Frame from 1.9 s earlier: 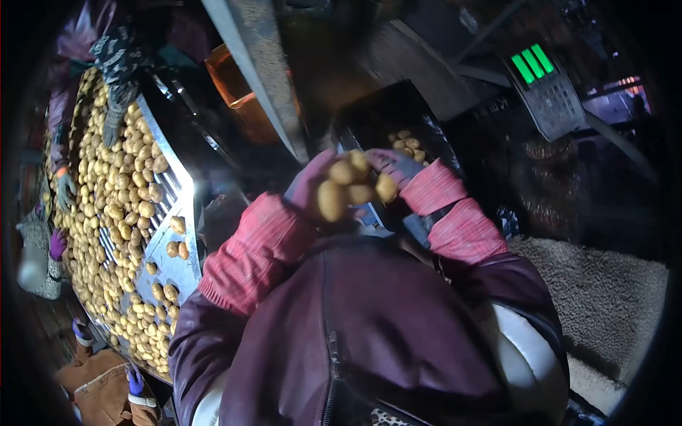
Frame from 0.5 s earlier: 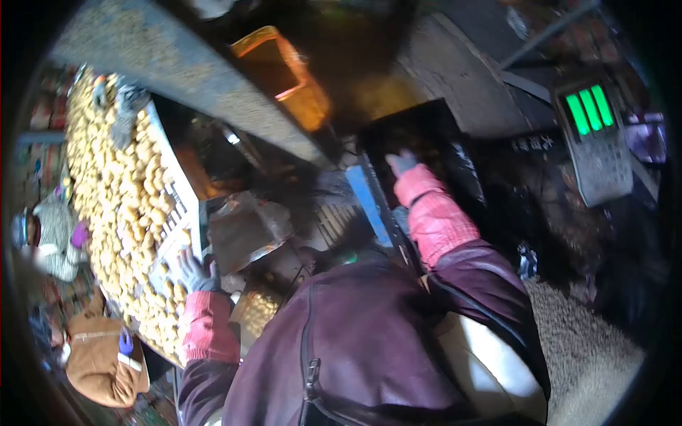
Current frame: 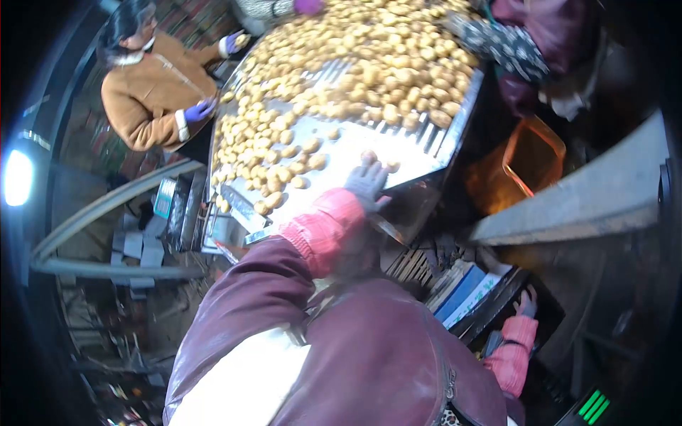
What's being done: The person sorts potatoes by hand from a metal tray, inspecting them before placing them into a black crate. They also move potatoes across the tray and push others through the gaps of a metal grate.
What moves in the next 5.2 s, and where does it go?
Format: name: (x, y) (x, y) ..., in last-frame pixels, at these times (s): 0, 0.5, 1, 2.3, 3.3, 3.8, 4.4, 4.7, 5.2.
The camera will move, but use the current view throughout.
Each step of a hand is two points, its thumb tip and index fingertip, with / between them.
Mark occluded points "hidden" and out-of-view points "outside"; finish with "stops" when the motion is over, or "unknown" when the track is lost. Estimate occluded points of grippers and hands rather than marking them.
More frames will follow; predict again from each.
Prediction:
handful of potatoes: hidden hidden hidden hidden (273, 189) (272, 185) (267, 181) (269, 181) (264, 177)
oval yellow potato: hidden (377, 159) (338, 164) hidden hidden hidden hidden hidden hidden
left hand: (385, 199)/(392, 167) (346, 190)/(330, 170) (279, 216)/(273, 201) (311, 198)/(315, 189) (268, 173)/(278, 169) (266, 171)/(281, 166) (261, 167)/(275, 163) (263, 166)/(279, 163) (256, 165)/(274, 160)
right hand: (524, 291)/(527, 285) (421, 185)/(420, 167) (348, 172)/(342, 152) (329, 134)/(335, 140) (308, 152)/(302, 140) (301, 136)/(297, 132) (292, 100)/(295, 90) (294, 121)/(298, 108) (279, 99)/(276, 91)

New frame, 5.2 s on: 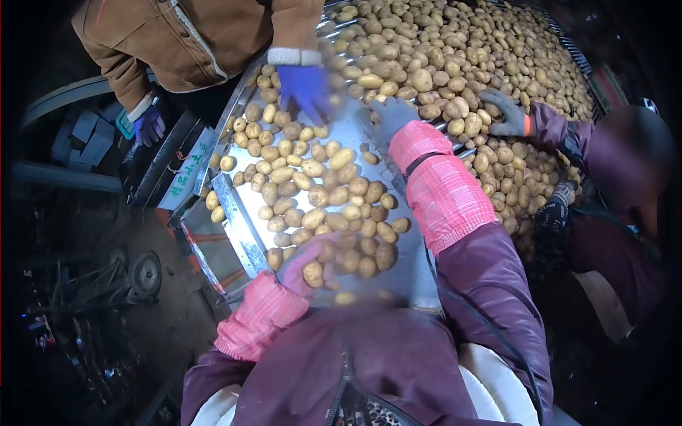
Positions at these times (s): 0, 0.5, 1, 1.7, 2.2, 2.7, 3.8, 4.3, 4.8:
handful of potatoes: (319, 266) (316, 253) (329, 268) (336, 268) (351, 297) (377, 318) (337, 314) (310, 314) (299, 309)
left hand: (316, 245)/(337, 239) (289, 222)/(329, 218) (311, 234)/(348, 232) (317, 239)/(353, 239) (350, 263)/(379, 269) (381, 290)/(399, 299) (327, 286)/(361, 287) (291, 291)/(325, 287) (278, 281)/(319, 285)
right hand: (374, 122)/(375, 106) (413, 164)/(416, 147) (387, 196)/(394, 178) (419, 157)/(426, 129) (364, 289)/(380, 249) (475, 313)/(470, 301) (449, 245)/(451, 233) (438, 209)/(431, 188) (396, 269)/(399, 247)

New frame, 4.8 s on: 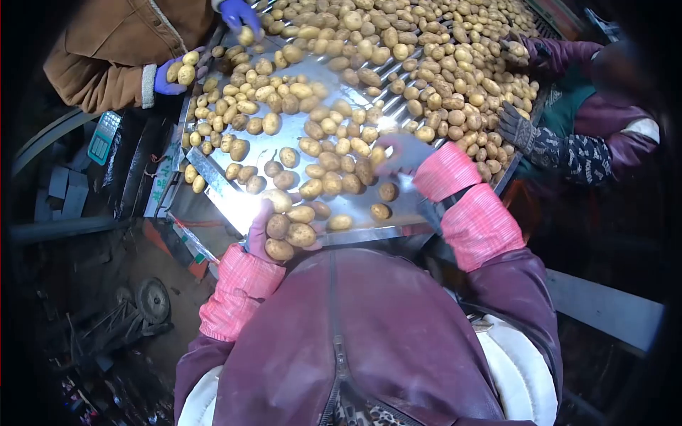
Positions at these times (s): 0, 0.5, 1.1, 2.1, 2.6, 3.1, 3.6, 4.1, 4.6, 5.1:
handful of potatoes: (289, 227) (302, 224) (368, 251) (427, 307) (469, 361) hidden hidden hidden hidden hidden
small bunch of potatoes: (377, 158) (384, 184) (423, 252) (438, 315) hidden hidden hidden hidden hidden hidden
left hand: (260, 200)/(303, 196) (281, 188)/(321, 195) (358, 216)/(389, 228) (440, 283)/(440, 298) (485, 356)/(474, 359) (448, 319)/(444, 312) (379, 261)/(381, 227) (304, 195)/(299, 165) (329, 229)/(333, 213) (301, 199)/(318, 199)
right hand: (377, 171)/(374, 156) (375, 182)/(374, 174) (442, 235)/(421, 244) (447, 307)/(441, 296) (471, 366)/(473, 357) (469, 330)/(470, 324) (434, 250)/(432, 234) (412, 162)/(423, 140) (369, 180)/(370, 158) (387, 187)/(388, 158)

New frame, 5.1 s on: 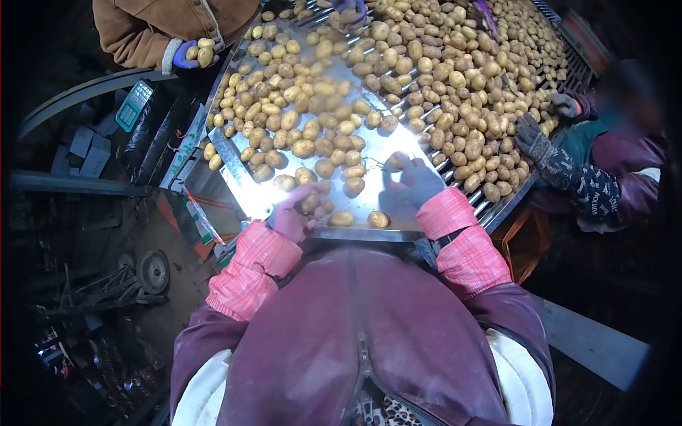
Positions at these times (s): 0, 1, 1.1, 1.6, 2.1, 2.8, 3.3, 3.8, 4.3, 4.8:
handful of potatoes: (312, 203) (333, 190) (331, 189) (333, 192) (329, 203) (332, 202) (308, 190) (320, 192) (326, 201) (350, 212)
rough brown potatoes: hidden hidden hidden hidden hidden hidden hidden (417, 139) (456, 172) (453, 274)
left hand: (303, 185)/(321, 189) (333, 175)/(347, 167) (333, 173)/(348, 167) (338, 166)/(351, 167) (341, 181)/(350, 179) (332, 174)/(352, 182) (287, 156)/(325, 164) (307, 153)/(334, 171) (318, 161)/(338, 183) (353, 172)/(367, 198)
right hand: (388, 188)/(393, 161) (416, 115)/(420, 98) (435, 106)/(444, 92) (395, 129)/(418, 100) (450, 160)/(460, 142) (386, 161)/(384, 150) (356, 140)/(360, 120) (422, 148)/(418, 131) (461, 170)/(451, 153) (463, 262)/(455, 255)

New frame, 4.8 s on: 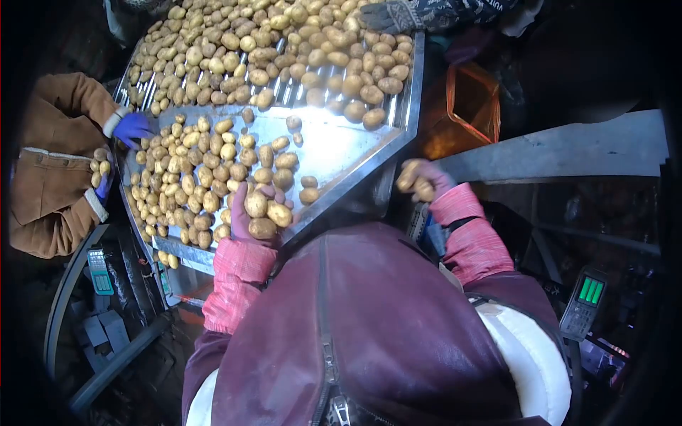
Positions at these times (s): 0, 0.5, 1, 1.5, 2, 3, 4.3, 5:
handful of potatoes: (265, 215) (270, 224) (270, 222) (250, 215) (244, 213) (242, 221) (459, 242) hidden
small bunch of potatoes: hidden hidden hidden hidden hidden (335, 98) (497, 256) (490, 257)
left hand: (241, 184)/(267, 193) (244, 195)/(272, 197) (242, 191)/(277, 177) (220, 194)/(256, 173) (207, 198)/(244, 173) (210, 201)/(247, 183) (466, 209)/(476, 231) (434, 232)/(426, 234)
right hand: (414, 165)/(404, 164) (374, 107)/(375, 98) (333, 127)/(332, 109) (318, 124)/(319, 102) (297, 104)/(290, 78) (326, 99)/(336, 83) (513, 242)/(497, 240) (492, 260)/(493, 255)

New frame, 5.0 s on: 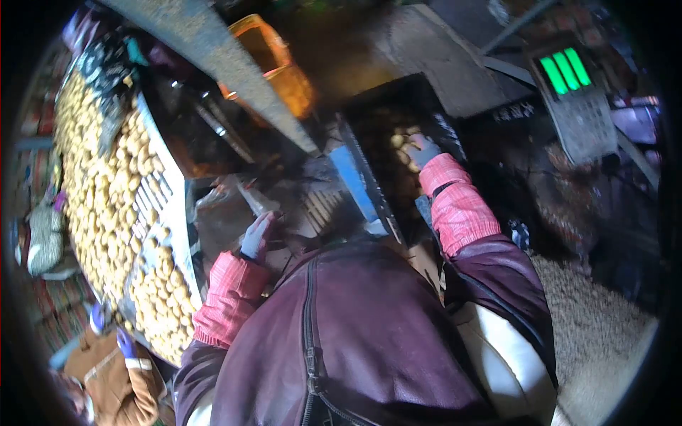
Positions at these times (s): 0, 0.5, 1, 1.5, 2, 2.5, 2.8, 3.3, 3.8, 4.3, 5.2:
left hand: (276, 215)/(285, 215) (250, 270)/(249, 264) (200, 289)/(183, 279) (181, 302)/(174, 298) (178, 312)/(170, 310) (179, 304)/(171, 302) (175, 294)/(167, 289) (149, 289)/(151, 284) (140, 285)/(147, 275) (140, 291)/(141, 274) (136, 295)/(141, 277)
right hand: (408, 149)/(409, 140) (385, 139)/(387, 128) (175, 202)/(158, 194) (123, 392)/(118, 401) (107, 378)/(99, 385) (159, 243)/(145, 233) (146, 250)/(139, 239) (135, 195)/(127, 182) (121, 176)/(115, 161) (136, 211)/(125, 200) (133, 190)/(123, 176)

